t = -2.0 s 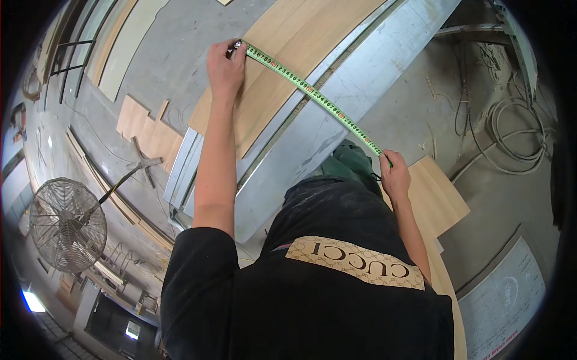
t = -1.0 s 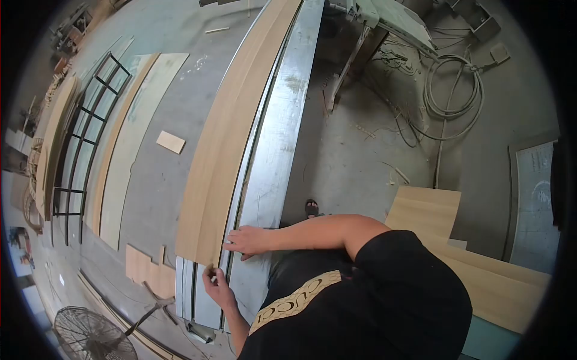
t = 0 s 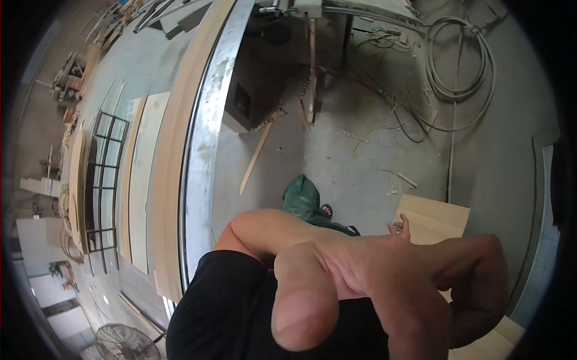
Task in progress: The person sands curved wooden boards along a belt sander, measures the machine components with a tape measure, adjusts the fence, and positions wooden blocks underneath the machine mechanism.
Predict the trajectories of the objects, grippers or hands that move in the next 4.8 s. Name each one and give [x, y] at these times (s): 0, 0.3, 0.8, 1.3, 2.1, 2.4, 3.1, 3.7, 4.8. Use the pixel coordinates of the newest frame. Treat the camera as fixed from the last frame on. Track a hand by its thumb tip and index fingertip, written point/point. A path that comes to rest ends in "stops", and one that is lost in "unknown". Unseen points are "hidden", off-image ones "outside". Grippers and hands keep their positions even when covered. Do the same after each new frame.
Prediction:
long light wood board: [174, 135] [174, 135] [174, 135] [174, 135] [174, 135] [168, 115] [163, 130] [157, 129] [173, 130]
left hand: [436, 321]/[417, 358] [451, 68]/[461, 123] outside [313, 26]/[309, 33] [196, 130]/[191, 135] [149, 173]/[147, 178] [149, 182]/[152, 185] stops
right hand: [389, 225]/[400, 214] [379, 197]/[386, 186] [399, 146]/[400, 145] [380, 74]/[382, 76] [262, 56]/[258, 57] [197, 62]/[194, 60] [170, 83]/[171, 83] [170, 83]/[171, 84] unknown

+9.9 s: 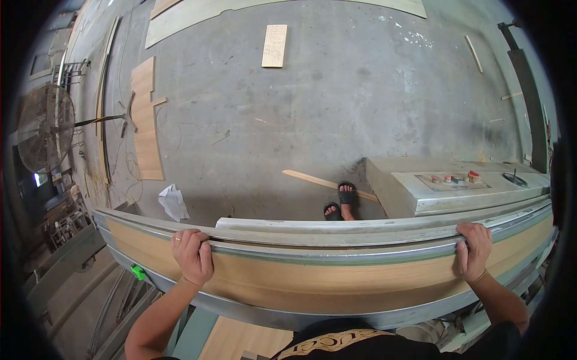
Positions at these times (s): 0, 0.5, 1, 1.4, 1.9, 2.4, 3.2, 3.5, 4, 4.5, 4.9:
long light wood board: [329, 287] [329, 287] [329, 287] [328, 288] [333, 284] [443, 292] [426, 307] stops
right hand: [462, 243]/[463, 230] [462, 243]/[463, 230] [461, 243]/[463, 230] [462, 242]/[463, 230] [460, 244]/[463, 234] [458, 245]/[460, 237] outside [361, 357]/[363, 352] [359, 351]/[356, 350] [393, 354]/[395, 350] outside/[434, 359]

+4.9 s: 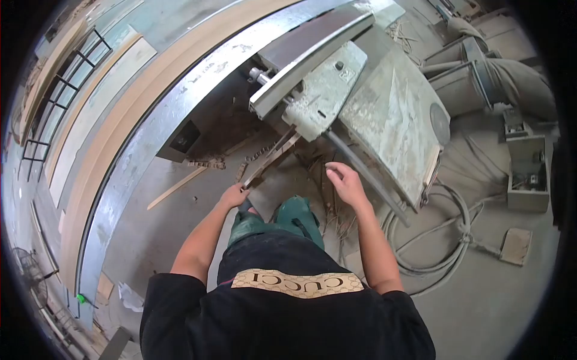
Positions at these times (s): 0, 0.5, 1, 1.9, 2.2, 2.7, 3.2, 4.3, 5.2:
narrow white plank: [270, 157] [270, 157] [281, 153] [272, 159] [239, 191] [227, 189] [386, 67] [403, 115] [384, 96]
left hand: [249, 192]/[244, 189] [274, 171]/[265, 165] [282, 152]/[279, 145] [281, 157]/[283, 155] [244, 191]/[245, 181] [248, 185]/[243, 169] [356, 36]/[356, 33] [306, 138]/[281, 134] [304, 110]/[277, 120]
right hand: [330, 172]/[329, 165] [316, 85]/[315, 73] [311, 86]/[306, 76] [312, 85]/[306, 76] [312, 85]/[308, 75] [305, 146]/[293, 126] [395, 124]/[396, 123] [406, 114]/[415, 122] [356, 42]/[356, 46]

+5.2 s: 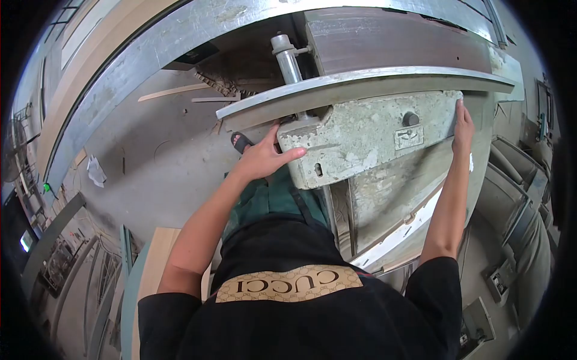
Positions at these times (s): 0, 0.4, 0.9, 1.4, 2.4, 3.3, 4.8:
green tape measure: [47, 187] [47, 187] [47, 187] [47, 187] [47, 187] [47, 187] [156, 179]
left hand: [302, 153]/[274, 124] [302, 154]/[281, 126] [300, 154]/[279, 127] [302, 156]/[275, 127] [211, 185]/[212, 156] [42, 198]/[43, 193] [129, 249]/[131, 227]
right hand: [460, 100]/[455, 101] [461, 106]/[460, 104] [460, 106]/[459, 104] [457, 104]/[456, 102] [460, 137]/[465, 133] [100, 170]/[100, 161] [131, 247]/[134, 238]

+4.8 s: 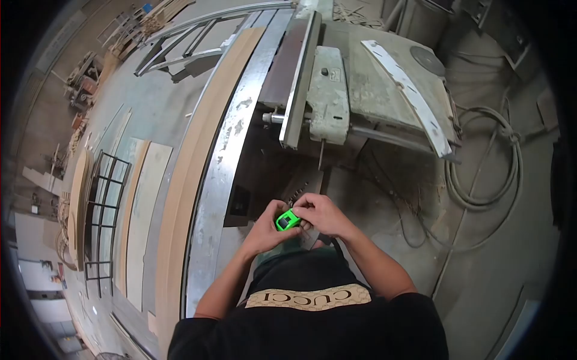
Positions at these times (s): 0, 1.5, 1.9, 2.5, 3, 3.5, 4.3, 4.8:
green tape measure: [288, 220] [254, 56] [260, 58] [262, 60] [262, 61] [262, 60] [259, 60] hidden
left hand: [298, 230]/[287, 209] [262, 44]/[259, 47] [265, 49]/[268, 51] stops
right hand: [296, 210]/[295, 210] [299, 27]/[310, 27] [299, 29]/[311, 27] unknown

